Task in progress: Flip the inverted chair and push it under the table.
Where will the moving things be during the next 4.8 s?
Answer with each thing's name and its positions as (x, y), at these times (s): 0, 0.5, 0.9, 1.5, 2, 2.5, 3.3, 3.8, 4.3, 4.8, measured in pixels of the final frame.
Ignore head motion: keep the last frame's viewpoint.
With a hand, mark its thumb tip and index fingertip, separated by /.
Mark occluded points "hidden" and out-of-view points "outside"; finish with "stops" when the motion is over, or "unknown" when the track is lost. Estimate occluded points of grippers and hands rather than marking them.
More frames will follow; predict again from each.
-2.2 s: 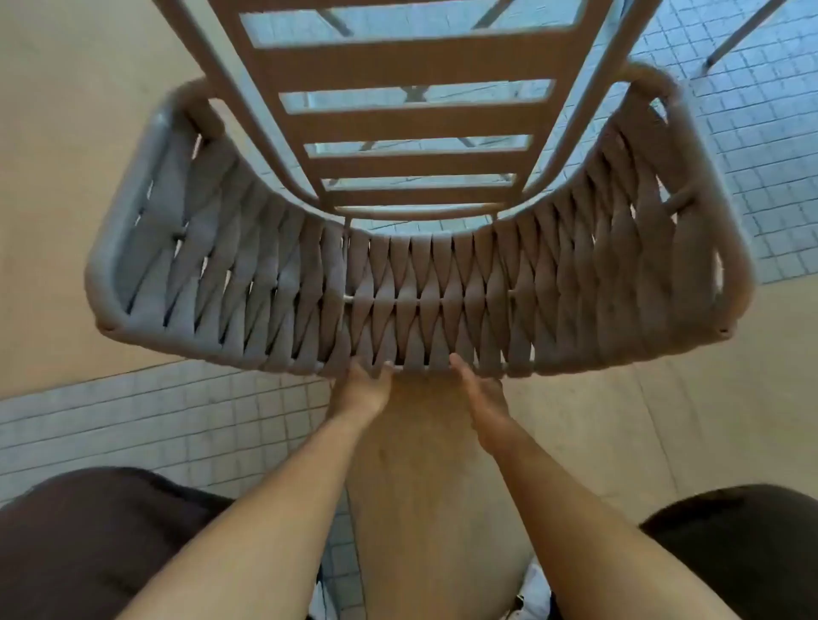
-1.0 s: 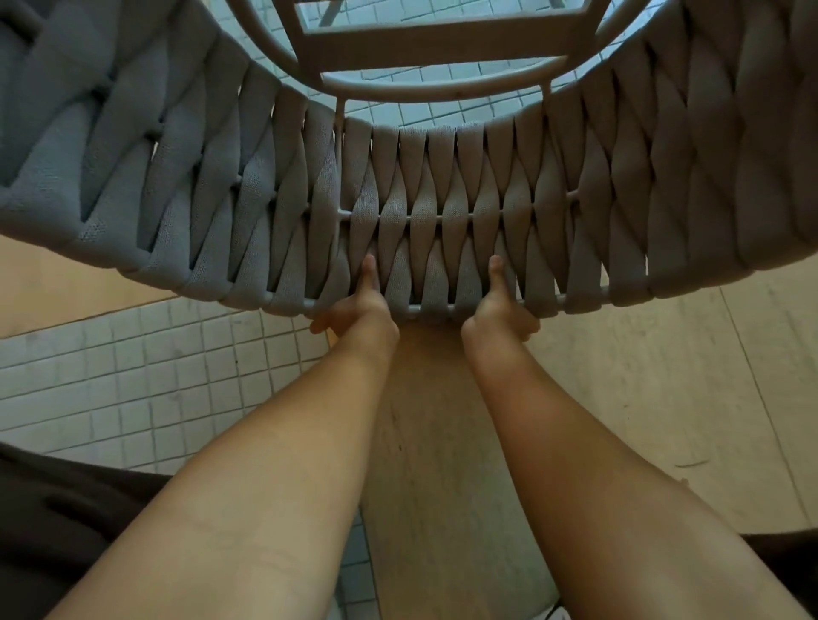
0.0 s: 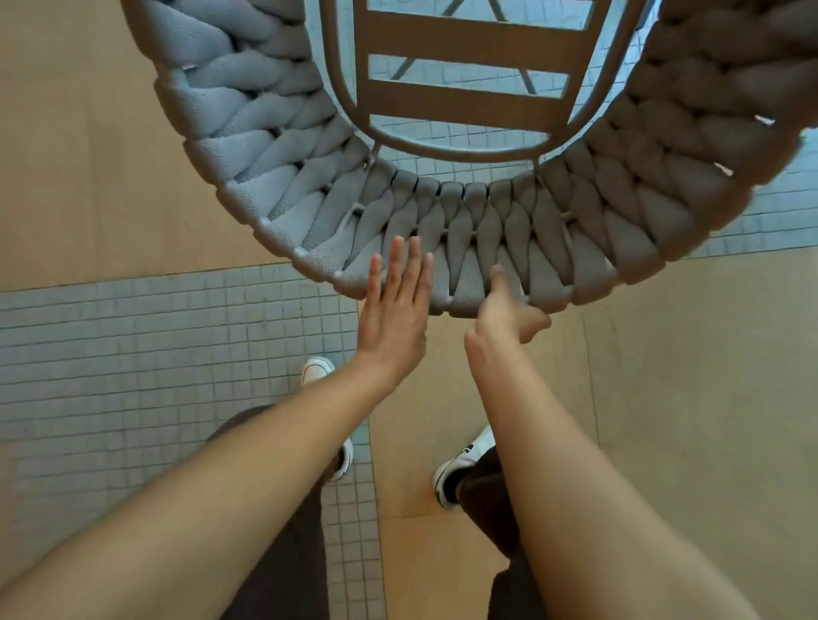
gray woven chair with slatted seat: (460, 109) outside outside outside outside outside outside outside outside outside
left hand: (417, 321)/(423, 252) (351, 207)/(408, 182) (304, 74)/(358, 100) (376, 0)/outside outside outside outside outside outside outside
right hand: (495, 265)/(523, 296) (478, 235)/(558, 252) (368, 146)/(425, 111) outside/(470, 15) outside outside outside outside outside outside

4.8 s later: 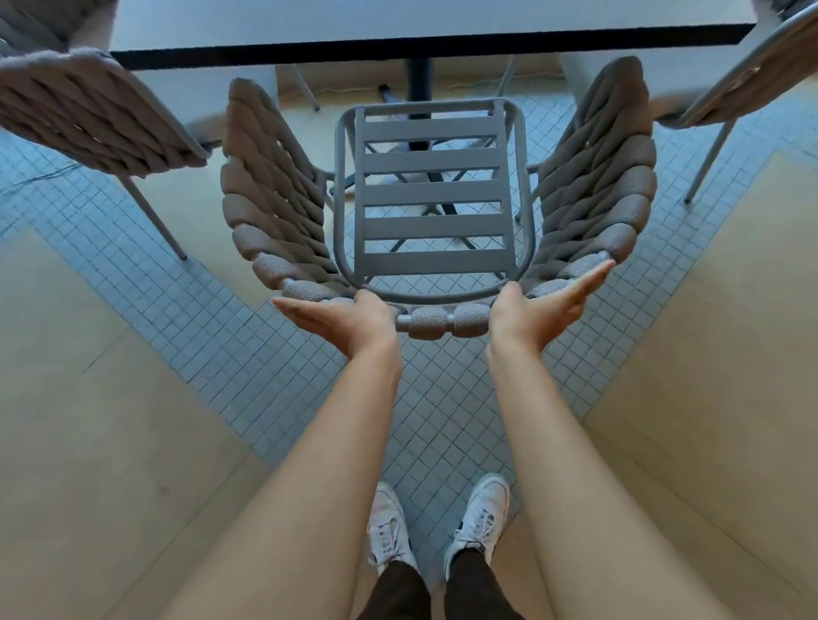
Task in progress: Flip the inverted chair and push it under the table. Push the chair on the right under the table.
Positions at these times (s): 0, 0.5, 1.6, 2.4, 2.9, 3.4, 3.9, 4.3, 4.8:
gray woven chair with slatted seat: (431, 211) (436, 210) (440, 203) (436, 188) stops
left hand: (362, 300)/(276, 302) (367, 287)/(340, 244) (450, 342)/(403, 306) (505, 364)/(478, 280) outside/(750, 280) outside outside outside outside
right hand: (513, 294)/(618, 266) (514, 298)/(617, 270) (452, 327)/(484, 300) (547, 375)/(598, 282) outside outside outside outside outside

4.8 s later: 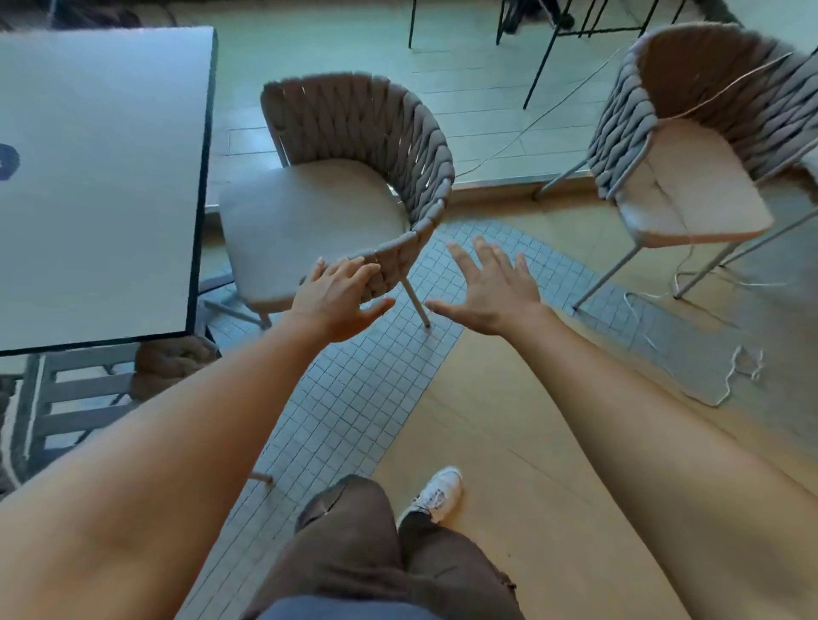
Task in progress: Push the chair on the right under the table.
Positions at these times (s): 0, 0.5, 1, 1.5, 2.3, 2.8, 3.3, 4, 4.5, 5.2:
gray woven chair with cushioned seat: (332, 211) (332, 211) (332, 211) (336, 203) (325, 208) (322, 205) (318, 207) stops
left hand: (392, 299)/(375, 264) (403, 241)/(381, 216) (410, 218)/(382, 201) (448, 228)/(418, 222) (413, 229)/(398, 225) (426, 216)/(404, 209) (427, 196)/(414, 210) (418, 203)/(400, 215) (422, 196)/(402, 214) (423, 198)/(397, 210)
right hand: (427, 298)/(455, 238) (432, 230)/(443, 169) (431, 209)/(418, 152) (455, 206)/(415, 184) (421, 205)/(422, 190) (428, 193)/(418, 189) (428, 171)/(412, 168) (423, 180)/(413, 172) stops

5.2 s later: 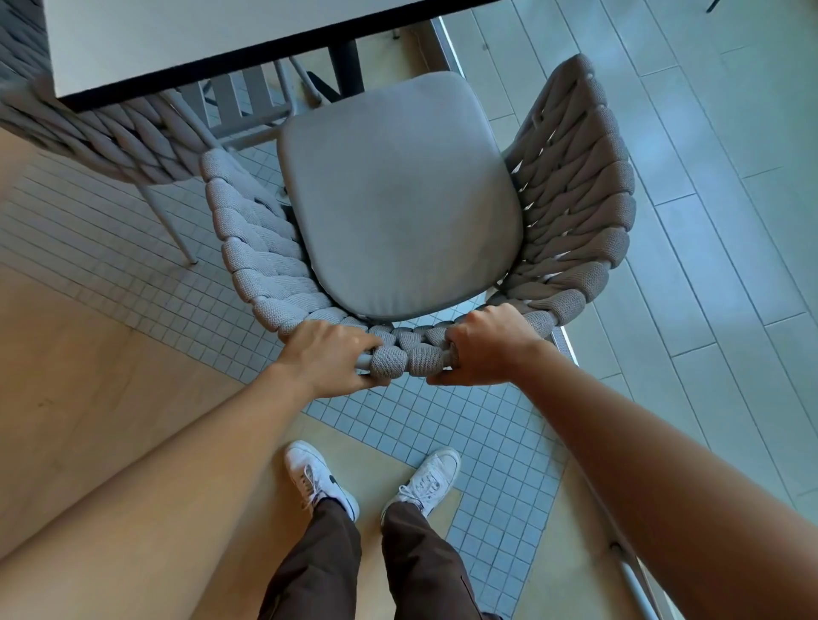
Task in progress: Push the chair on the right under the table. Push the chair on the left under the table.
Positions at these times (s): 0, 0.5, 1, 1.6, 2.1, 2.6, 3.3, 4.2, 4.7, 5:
left hand: (392, 380)/(383, 337) (363, 391)/(350, 328) (141, 375)/(131, 305) outside outside outside outside outside outside outside
right hand: (427, 379)/(461, 345) (386, 382)/(407, 322) (152, 384)/(208, 297) outside outside outside outside outside outside outside

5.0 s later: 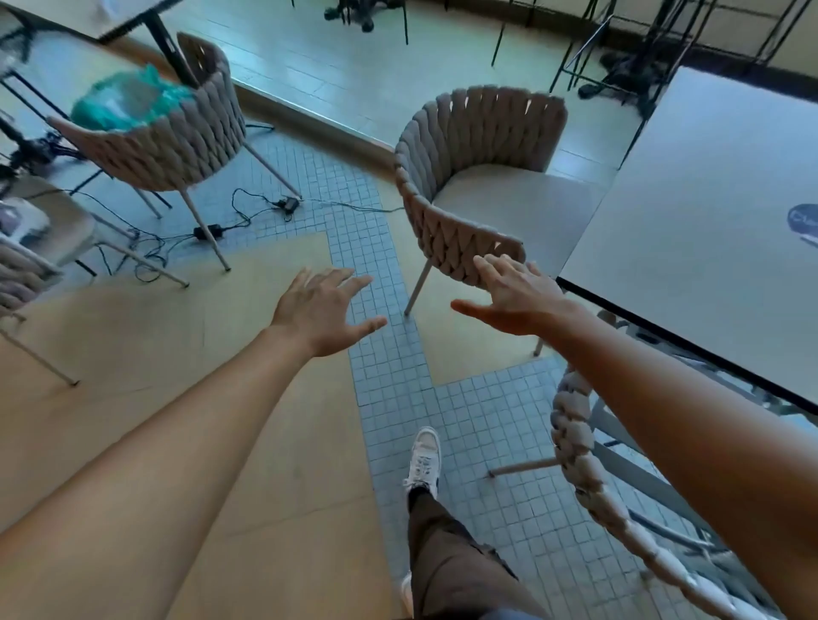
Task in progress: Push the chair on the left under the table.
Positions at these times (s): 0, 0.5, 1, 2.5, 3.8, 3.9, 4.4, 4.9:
gray woven chair with cushioned seat: (498, 198) (498, 198) (498, 198) (496, 195) (515, 197) (517, 199) (528, 202) (530, 201)
left hand: (384, 316)/(366, 273) (376, 199)/(366, 168) (365, 153)/(374, 130) (399, 170)/(411, 175) (436, 134)/(447, 142) (438, 134)/(449, 142) (444, 140)/(457, 146) (430, 150)/(446, 163)
right hand: (454, 300)/(478, 255) (439, 205)/(465, 179) (409, 176)/(446, 164) (396, 182)/(416, 201) (422, 144)/(434, 159) (425, 147)/(436, 161) (433, 155)/(448, 165) (428, 165)/(444, 187)

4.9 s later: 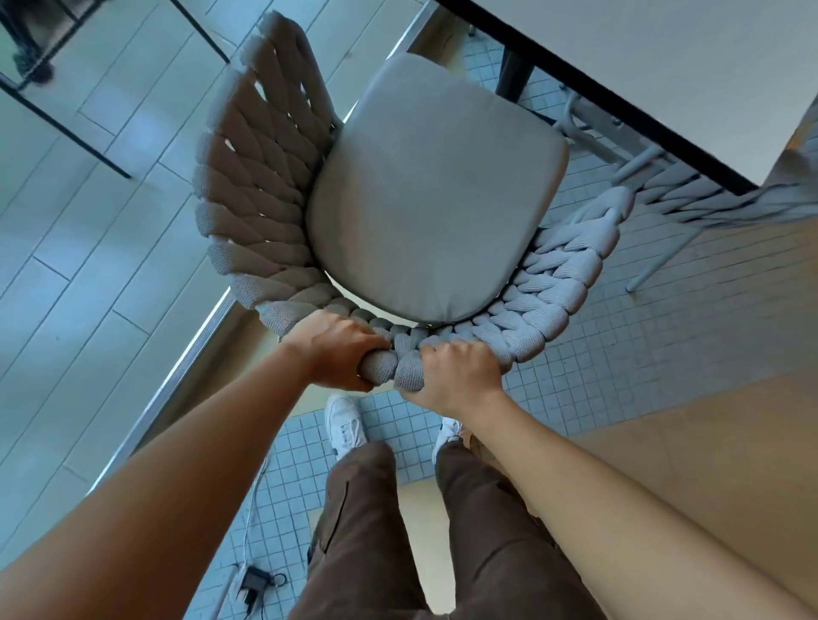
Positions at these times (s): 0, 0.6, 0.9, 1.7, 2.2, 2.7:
left hand: (373, 386)/(388, 351) (312, 342)/(315, 320) (313, 332)/(313, 311) (303, 328)/(308, 300) (317, 356)/(335, 296) (430, 341)/(421, 273)
right hand: (398, 387)/(433, 354) (332, 370)/(367, 354) (330, 352)/(365, 331) (315, 336)/(349, 320) (305, 361)/(356, 313) (442, 380)/(476, 302)

